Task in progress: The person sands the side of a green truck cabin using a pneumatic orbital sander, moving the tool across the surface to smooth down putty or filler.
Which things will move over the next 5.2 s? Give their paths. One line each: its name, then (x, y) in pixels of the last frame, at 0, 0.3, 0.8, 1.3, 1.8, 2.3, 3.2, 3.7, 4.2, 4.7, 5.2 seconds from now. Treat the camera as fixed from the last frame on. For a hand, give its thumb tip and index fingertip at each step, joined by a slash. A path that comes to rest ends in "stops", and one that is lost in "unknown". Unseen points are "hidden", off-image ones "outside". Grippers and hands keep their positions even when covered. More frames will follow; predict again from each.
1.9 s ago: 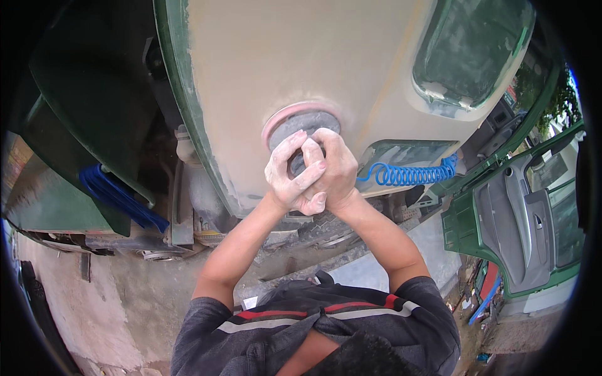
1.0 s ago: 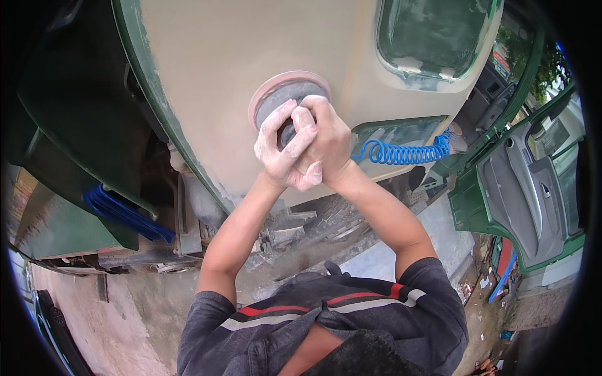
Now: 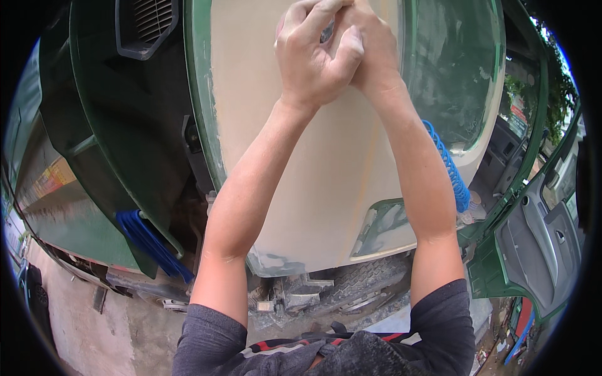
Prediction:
pneumatic orbital sander with pink pad: (326, 32) (289, 174) (279, 190) (270, 204) (266, 179) (261, 148) (271, 179) (282, 179) (292, 179) (302, 179) (313, 178)
left hand: (352, 39)/(348, 7) (303, 219)/(289, 183) outside (278, 249)/(262, 224) outside (282, 199)/(278, 162) (284, 229)/(280, 200) unknown
right hand: (328, 41)/(335, 29) (282, 188)/(287, 180) outside (264, 224)/(263, 209) outside (266, 168)/(267, 154) (269, 201)/(271, 188) unknown

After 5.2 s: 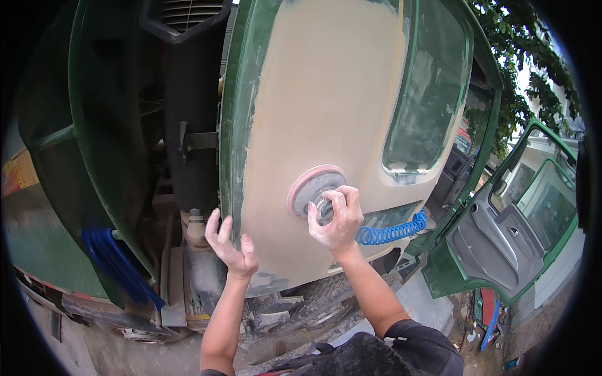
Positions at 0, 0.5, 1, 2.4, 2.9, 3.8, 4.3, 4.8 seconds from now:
pneumatic orbital sander with pink pad: (319, 195) (345, 119) (381, 53) (418, 48) (352, 156) (349, 123) (347, 155) (406, 86)
left hand: (246, 235)/(228, 215) (231, 198)/(225, 193) (233, 198)/(230, 213) (233, 196)/(231, 213) (222, 196)/(222, 214) (219, 195)/(218, 212) (222, 199)/(221, 217) (223, 198)/(223, 216)
right hand: (314, 205)/(324, 197) (351, 120)/(365, 113) (386, 43)/(395, 43) (405, 4)/(410, 6) (356, 159)/(367, 152) (359, 122)/(371, 114) (353, 157)/(365, 149) (388, 25)/(397, 24)

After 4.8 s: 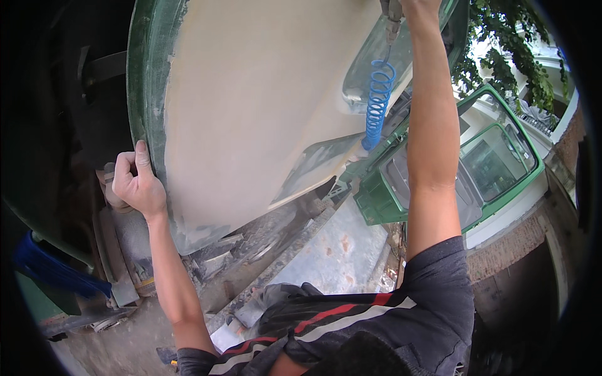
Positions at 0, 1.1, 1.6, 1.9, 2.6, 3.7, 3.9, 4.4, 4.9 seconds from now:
pneumatic orbital sander with pink pad: (392, 11) (334, 46) outside (280, 143) (363, 4) (306, 80) (327, 28) (290, 34) (281, 114)
right hand: outside (347, 44)/(362, 40) outside (283, 142)/(297, 135) outside (316, 85)/(331, 77) (340, 21)/(357, 17) (308, 43)/(322, 37) (286, 120)/(301, 114)

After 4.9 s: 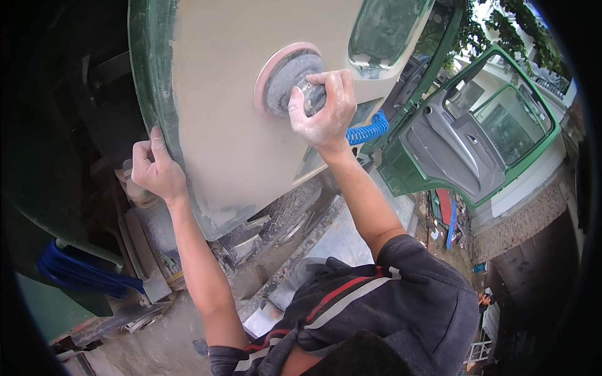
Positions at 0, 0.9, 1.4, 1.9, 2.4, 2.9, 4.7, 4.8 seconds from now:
pneumatic orbital sander with pink pad: (293, 85) (282, 108) (282, 64) outside (247, 142) (276, 41) outside outside
left hand: (156, 127)/(161, 152) (150, 121)/(156, 148) (150, 124)/(157, 152) (148, 127)/(154, 140) (258, 169)/(219, 158) (295, 62)/(252, 54) outside outside
right hand: (299, 91)/(313, 82) (278, 114)/(291, 107) (281, 72)/(299, 63) outside (237, 167)/(246, 158) (262, 56)/(277, 50) outside outside

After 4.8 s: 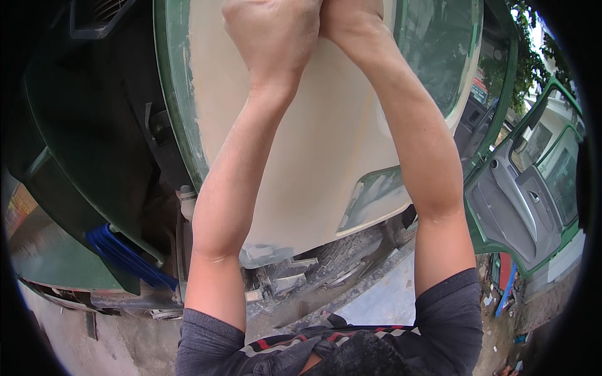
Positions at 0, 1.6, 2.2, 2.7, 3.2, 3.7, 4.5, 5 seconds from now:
pneumatic orbital sander with pink pad: (279, 0) hidden (228, 108) outside (261, 175) (230, 66) (230, 80) (228, 113)
left hand: outside (271, 8)/(250, 16) (256, 133)/(232, 121) outside (278, 215)/(256, 198) (265, 84)/(242, 85) (253, 102)/(235, 99) (250, 152)/(231, 143)
right hand: outside (249, 8)/outside (235, 116)/(242, 101) outside (257, 197)/(262, 195) (240, 83)/(246, 63) (236, 98)/(241, 84) (230, 139)/(231, 125)

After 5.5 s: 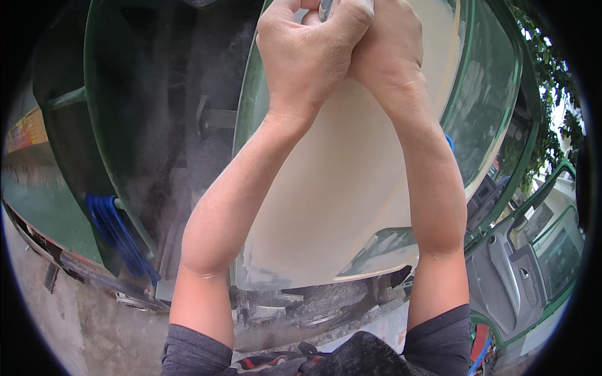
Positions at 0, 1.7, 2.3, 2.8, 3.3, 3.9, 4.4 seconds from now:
pneumatic orbital sander with pink pad: (325, 9) hidden (288, 227) (310, 110) (291, 194) (280, 247) (353, 159)
left hand: (362, 2)/(336, 16) (378, 14)/(340, 21) (282, 270)/(263, 248) (312, 132)/(284, 127) (355, 28)/(329, 30) (294, 285)/(267, 264) (304, 95)/(293, 97)

